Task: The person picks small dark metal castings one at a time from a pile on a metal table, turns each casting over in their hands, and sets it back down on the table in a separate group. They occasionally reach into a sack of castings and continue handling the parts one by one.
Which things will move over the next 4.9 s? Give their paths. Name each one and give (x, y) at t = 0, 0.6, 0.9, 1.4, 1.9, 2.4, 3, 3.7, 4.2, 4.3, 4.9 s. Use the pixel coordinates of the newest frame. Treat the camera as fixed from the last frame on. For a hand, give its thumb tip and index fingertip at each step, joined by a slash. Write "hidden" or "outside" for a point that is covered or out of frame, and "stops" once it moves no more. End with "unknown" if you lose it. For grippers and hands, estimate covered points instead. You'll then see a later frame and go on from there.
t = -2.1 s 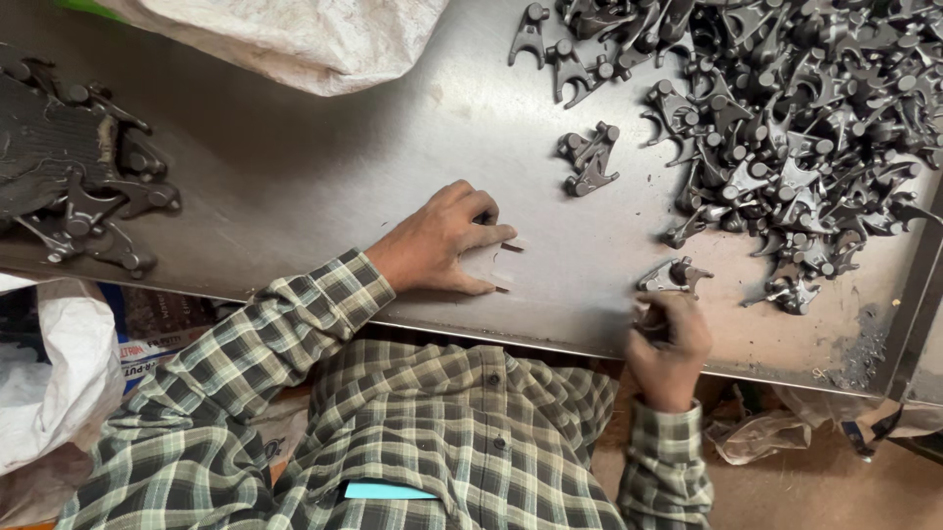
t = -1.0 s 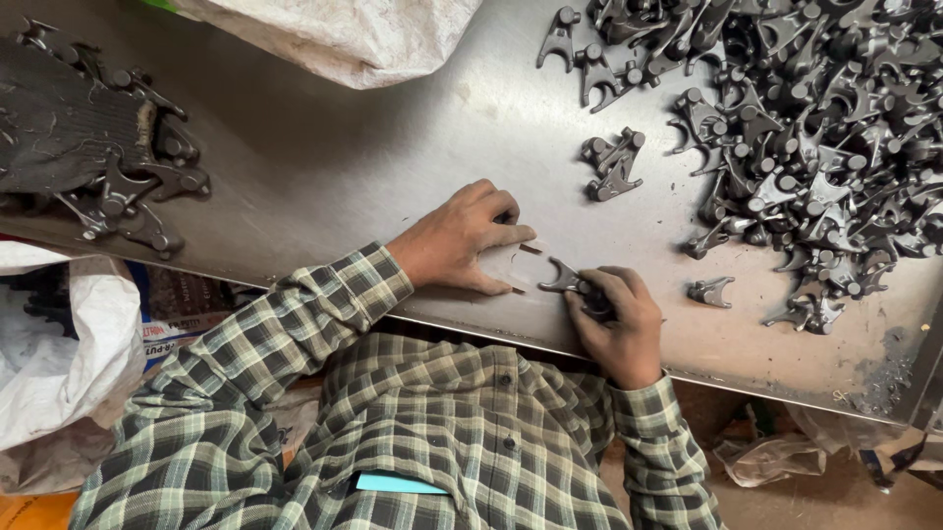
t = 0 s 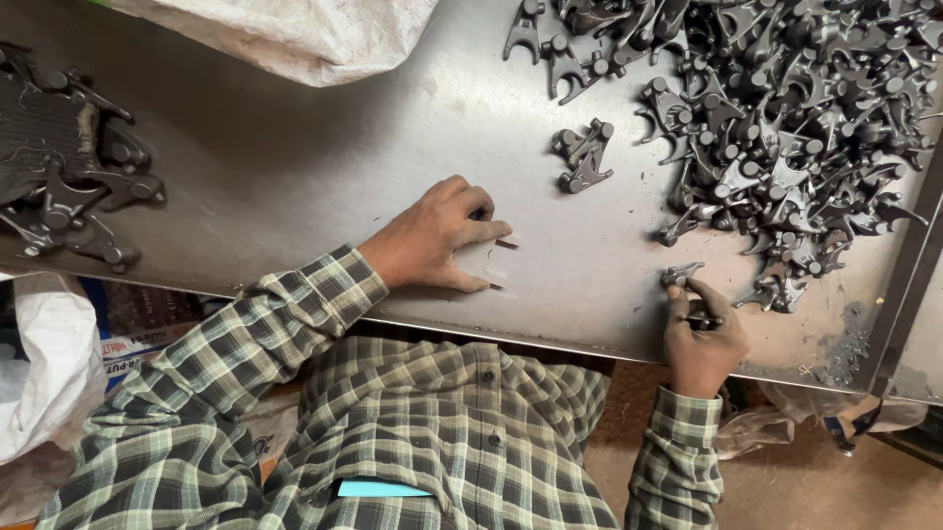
dark forked metal casting: (679, 278) (630, 283) (594, 274) (528, 270) (569, 270) hidden hidden hidden hidden hidden hidden
dark forked metal casting: hidden hidden hidden hidden hidden hidden hidden hidden (600, 240) (600, 240) (563, 264)
green and white woven sack: (287, 34) (287, 34) (287, 34) (287, 34) (287, 34) (287, 34) outside outside stops
left hand: (484, 289)/(505, 231) (483, 287)/(504, 232) (486, 289)/(506, 232) (493, 291)/(510, 232) (508, 284)/(522, 227) (512, 280)/(528, 225) (512, 280)/(520, 235) (501, 282)/(517, 228) (499, 287)/(514, 231) stops
right hand: (676, 290)/(693, 283) (610, 280)/(635, 291) (589, 289)/(610, 268) (542, 288)/(550, 257) (574, 280)/(580, 257) outside (394, 150)/(375, 111) (498, 67)/(499, 26) (664, 184)/(671, 162) (630, 218)/(643, 195) (574, 274)/(592, 247)

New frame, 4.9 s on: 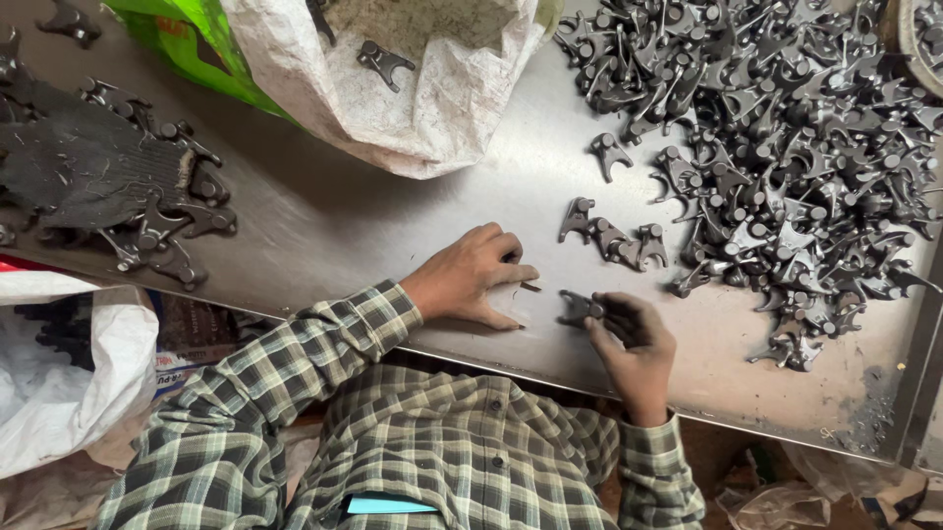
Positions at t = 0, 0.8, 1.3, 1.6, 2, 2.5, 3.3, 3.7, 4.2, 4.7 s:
dark forked metal casting: (581, 309) (545, 306) hidden hidden hidden hidden hidden hidden hidden hidden
dark forked metal casting: (629, 253) (629, 253) (624, 258) (622, 300) (574, 312) (551, 308) hidden hidden hidden hidden
dark forked metal casting: (607, 237) (607, 237) (607, 237) (607, 237) (607, 237) (607, 237) (616, 254) (586, 325) (559, 311) (552, 304)
right hand: (591, 320)/(609, 295) (556, 322)/(565, 299) (605, 274)/(620, 246) (619, 313)/(629, 292) (575, 326)/(592, 301) (555, 324)/(567, 297) (591, 259)/(610, 241) (595, 329)/(607, 304) (565, 322)/(578, 301) (553, 318)/(568, 295)

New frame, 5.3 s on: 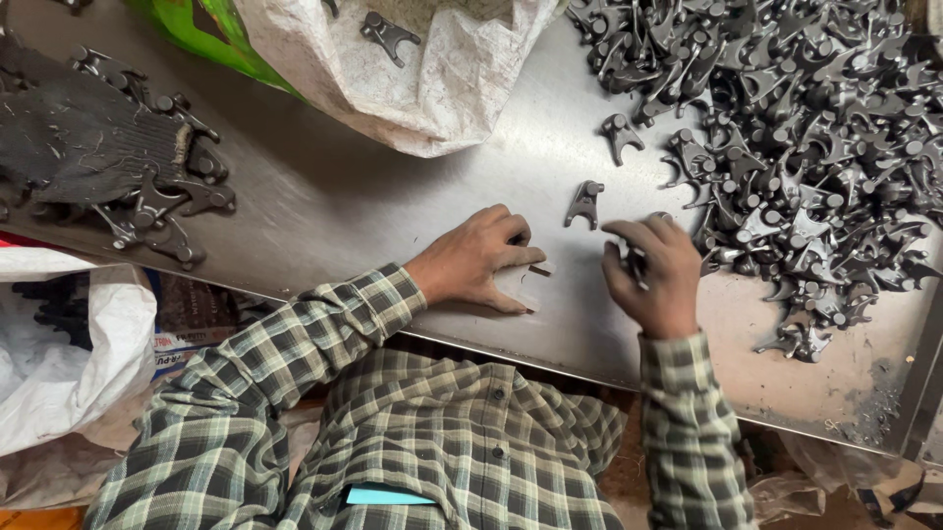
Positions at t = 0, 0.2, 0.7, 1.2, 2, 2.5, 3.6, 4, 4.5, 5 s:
dark forked metal casting: (585, 205) (583, 204) (589, 286) (555, 289) hidden hidden hidden hidden hidden hidden
dark forked metal casting: hidden hidden hidden hidden hidden hidden (666, 275) (660, 277) (588, 293) (564, 297)
right hand: (607, 249)/(610, 236) (602, 217)/(587, 189) (596, 299)/(608, 279) (570, 305)/(578, 282) (613, 86)/outside (769, 221)/(805, 203) (646, 269)/(678, 260) (640, 278)/(655, 267) (603, 316)/(617, 297) (565, 310)/(581, 287)

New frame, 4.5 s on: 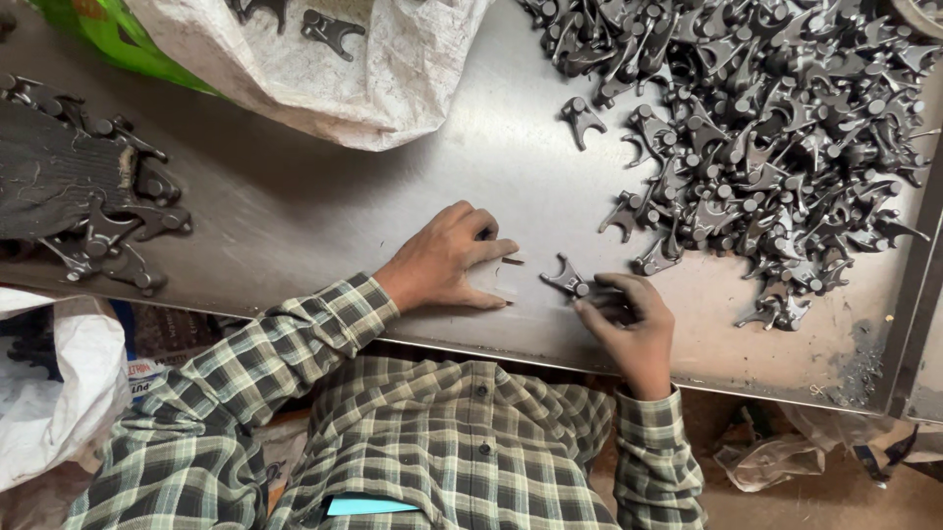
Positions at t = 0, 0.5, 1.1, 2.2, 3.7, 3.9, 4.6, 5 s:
dark forked metal casting: (569, 280) (545, 287) (534, 280) hidden hidden hidden hidden hidden
dark forked metal casting: (659, 258) (659, 258) (659, 258) (532, 282) hidden hidden hidden hidden
dark forked metal casting: hidden hidden hidden hidden (609, 275) (588, 289) (539, 286) (533, 287)
right hand: (586, 302)/(598, 282) (546, 299)/(561, 275) (546, 294)/(558, 272) (539, 294)/(551, 271) (605, 294)/(629, 272) (584, 298)/(602, 276) (559, 301)/(555, 271) (549, 299)/(543, 269)

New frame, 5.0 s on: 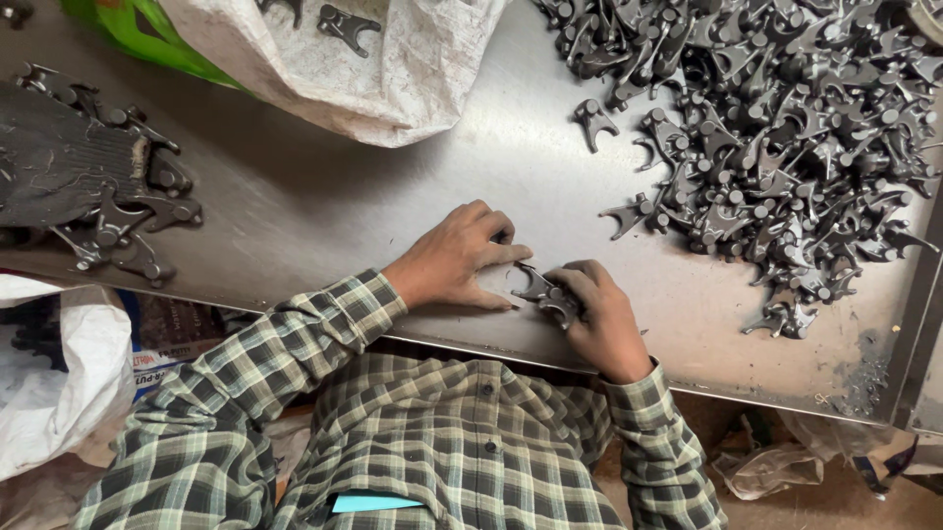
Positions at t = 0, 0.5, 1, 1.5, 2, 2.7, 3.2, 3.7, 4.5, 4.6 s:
dark forked metal casting: (628, 218) (628, 218) (628, 218) (628, 218) (625, 215) (606, 277) (540, 285) hidden hidden hidden
dark forked metal casting: (539, 289) (542, 291) (602, 276) hidden hidden hidden hidden hidden hidden hidden
dark forked metal casting: hidden hidden hidden hidden hidden (666, 214) (666, 214) (666, 214) (610, 248) (610, 253)
left hand: (506, 309)/(527, 254) (509, 312)/(530, 257) (519, 305)/(536, 253) (523, 302)/(540, 249) (516, 305)/(531, 254) (509, 311)/(524, 254) stops
right hand: (555, 301)/(550, 271) (556, 304)/(554, 277) (594, 287)/(590, 281) (592, 39)/outside (642, 219)/(627, 195) (606, 290)/(621, 261) (540, 298)/(554, 272) (649, 247)/(667, 233) (591, 257)/(613, 230) (592, 259)/(609, 237)

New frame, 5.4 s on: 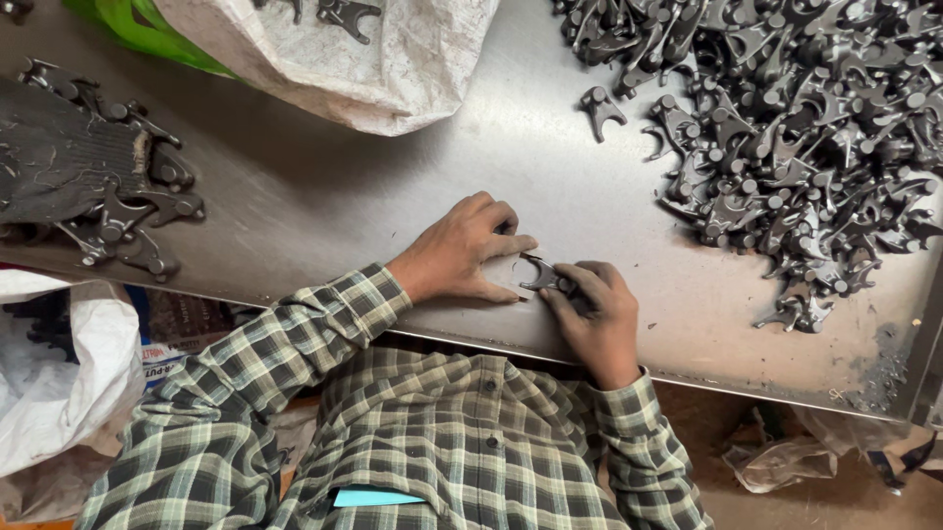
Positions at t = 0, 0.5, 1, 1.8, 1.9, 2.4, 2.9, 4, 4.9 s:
dark forked metal casting: (545, 275) (662, 293) hidden hidden hidden hidden hidden hidden hidden
dark forked metal casting: hidden hidden (714, 237) (552, 279) (551, 278) (549, 276) (557, 273) (569, 268) (567, 273)
left hand: (515, 302)/(531, 244) (512, 302)/(529, 245) (509, 303)/(526, 245) (516, 303)/(532, 244) (515, 302)/(531, 244) (514, 301)/(535, 243) (516, 298)/(537, 238) (534, 289)/(547, 233) (533, 298)/(550, 236)
right hand: (547, 291)/(562, 264) (679, 278)/(685, 271) (698, 229)/(719, 223) (556, 295)/(573, 272) (554, 294)/(570, 270) (555, 291)/(567, 267) (557, 289)/(572, 259) (665, 149)/(699, 93) (579, 290)/(587, 265)

